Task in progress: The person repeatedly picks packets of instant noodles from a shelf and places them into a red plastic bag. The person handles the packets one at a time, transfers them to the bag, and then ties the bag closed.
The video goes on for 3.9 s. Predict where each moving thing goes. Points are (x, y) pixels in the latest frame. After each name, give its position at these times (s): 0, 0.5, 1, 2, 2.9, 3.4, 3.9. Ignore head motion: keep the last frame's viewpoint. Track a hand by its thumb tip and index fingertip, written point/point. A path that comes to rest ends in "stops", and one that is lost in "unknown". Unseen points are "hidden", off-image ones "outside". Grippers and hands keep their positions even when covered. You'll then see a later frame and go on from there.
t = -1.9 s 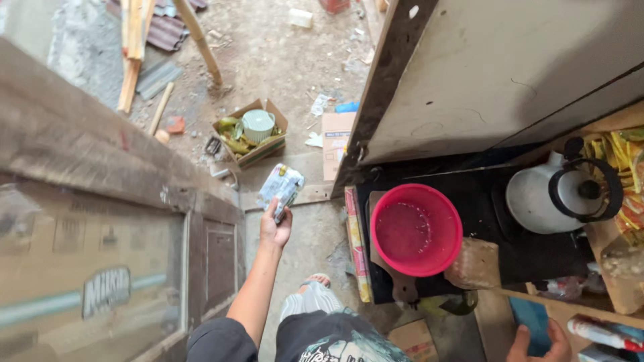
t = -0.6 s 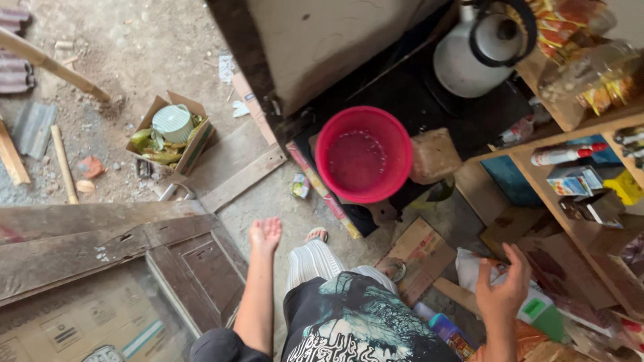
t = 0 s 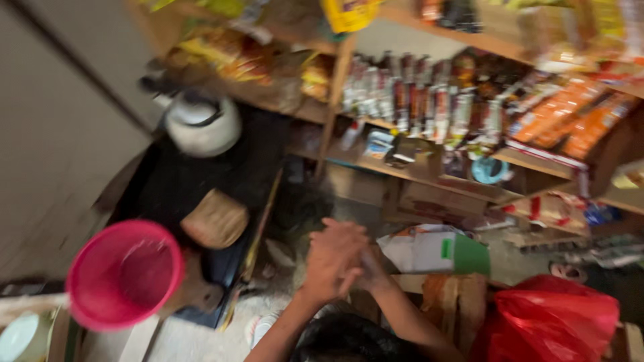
red plastic bag: (548, 322) (548, 322) (548, 322) outside outside outside outside
left hand: (355, 262)/(357, 243) (444, 193)/(461, 196) outside outside outside outside outside
right hand: (362, 221)/(338, 214) (453, 220)/(464, 204) outside outside outside outside outside

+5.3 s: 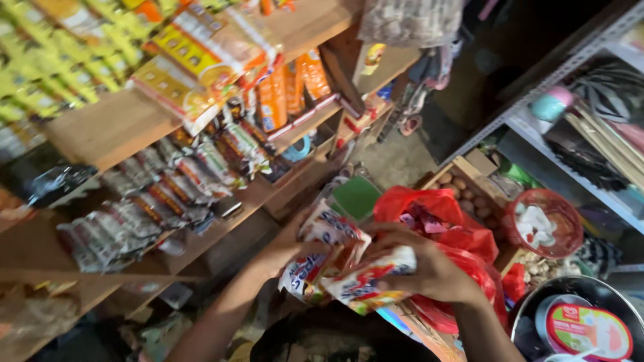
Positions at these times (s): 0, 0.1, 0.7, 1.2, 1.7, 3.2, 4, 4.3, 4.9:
white Mie Sedaap noodle packets: (320, 253) (309, 263) (279, 262) (272, 250) (269, 256) hidden hidden hidden hidden
white Mie Sedaap noodle packet: (370, 279) (338, 280) (306, 295) (287, 278) (265, 286) hidden hidden hidden hidden
left hand: (324, 249)/(320, 208) (321, 264)/(325, 228) (261, 276)/(265, 268) (271, 282)/(245, 253) (241, 299)/(248, 256) (122, 183)/(92, 174) (128, 231)/(85, 210) (127, 233)/(90, 211) (207, 242)/(190, 211)
right hand: (382, 287)/(376, 259) (348, 286)/(340, 255) (310, 289)/(307, 258) (285, 267)/(290, 235) (294, 236)/(273, 213) (52, 131)/(44, 138) (9, 196)/(19, 181) (13, 206)/(15, 185) (304, 209)/(310, 193)

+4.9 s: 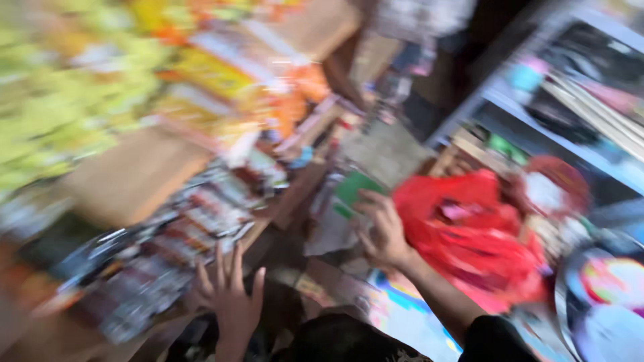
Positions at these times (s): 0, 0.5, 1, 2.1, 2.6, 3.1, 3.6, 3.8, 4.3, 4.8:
red plastic bag: (466, 236) (480, 241) (478, 245) (537, 219) (537, 219) (537, 219) (500, 222) (481, 228) (468, 222) (487, 225)
white Mie Sedaap noodle packet: hidden hidden hidden (467, 275) (443, 247) (402, 276) (417, 250) (393, 251) (367, 270) (388, 256)
white Mie Sedaap noodle packet: hidden hidden hidden (481, 218) (512, 231) (441, 284) (393, 276) (370, 281) (348, 309) (367, 284)
left hand: (263, 271)/(241, 244) (413, 255)/(409, 224) (419, 261)/(410, 232) (459, 229)/(468, 238) (428, 212)/(454, 215) (383, 234)/(428, 247) (385, 286)/(383, 270) (364, 292)/(360, 277) (344, 321)/(333, 302) (363, 298)/(358, 285)
right hand: (356, 221)/(362, 204) (467, 221)/(463, 209) (452, 217)/(448, 201) (485, 283)/(503, 248) (505, 264)/(517, 203) (469, 306)/(438, 252) (487, 228)/(484, 216) (449, 209)/(441, 198) (413, 197)/(412, 192) (446, 187)/(451, 177)

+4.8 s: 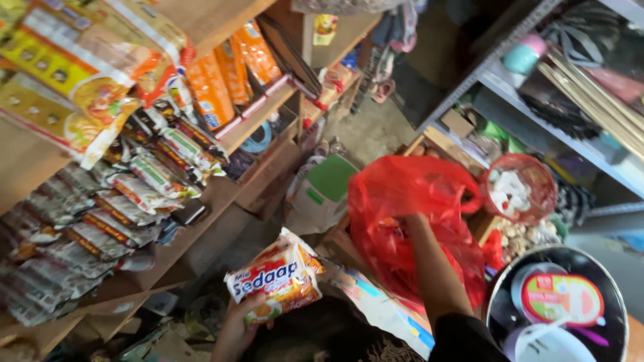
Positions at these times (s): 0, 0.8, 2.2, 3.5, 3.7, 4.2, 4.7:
red plastic bag: (417, 226) (266, 174) (266, 174) (266, 174) (266, 174) (266, 174) hidden
white Mie Sedaap noodle packet: (300, 253) (315, 217) (185, 285) hidden hidden hidden hidden
white Mie Sedaap noodle packet: (272, 282) (311, 239) (198, 274) hidden hidden hidden hidden
white Mie Sedaap noodle packet: hidden (362, 245) (206, 253) hidden hidden hidden hidden
left hand: (261, 296)/(264, 281) (299, 246)/(305, 241) outside outside outside outside (3, 261)/outside
right hand: (384, 183)/(391, 173) (381, 260)/(396, 217) (200, 259)/(192, 247) (12, 141)/(3, 155) (14, 94)/(4, 104) outside outside

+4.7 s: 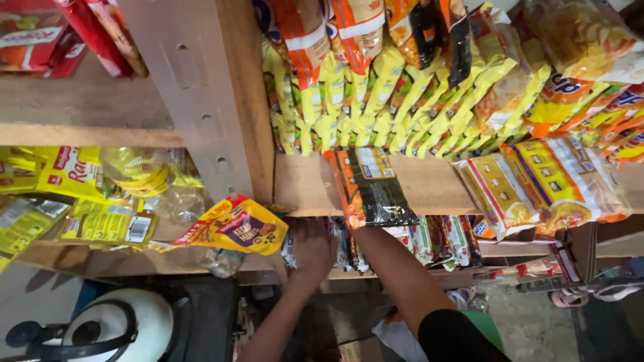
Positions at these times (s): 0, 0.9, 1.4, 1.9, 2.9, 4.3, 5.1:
pink and white noodle packet: hidden hidden hidden hidden hidden (337, 245) (293, 243)
left hand: (335, 239)/(318, 215) (339, 266)/(327, 237) (336, 258)/(319, 233) (333, 261)/(318, 236) (318, 282)/(290, 260) (339, 279)/(308, 245) (323, 290)/(319, 273)
right hand: (330, 165)/(322, 163) (283, 211)/(283, 202) (288, 220)/(290, 220) (292, 228)/(290, 225) (336, 268)/(330, 240) (341, 242)/(342, 232) (320, 289)/(323, 271)

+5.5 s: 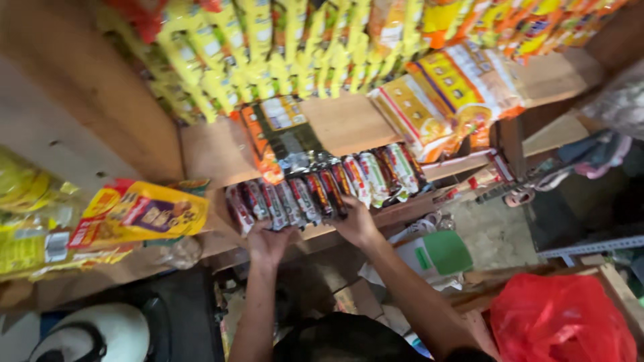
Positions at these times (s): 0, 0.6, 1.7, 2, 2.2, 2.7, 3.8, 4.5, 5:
red plastic bag: (558, 320) (558, 320) outside outside outside outside outside outside outside
left hand: (269, 222)/(270, 203) (336, 255)/(355, 264) outside outside outside outside/(564, 356) outside outside outside
right hand: (345, 200)/(335, 197) (424, 250)/(405, 264) outside outside outside outside outside (556, 347)/(553, 343) (541, 324)/(539, 319)

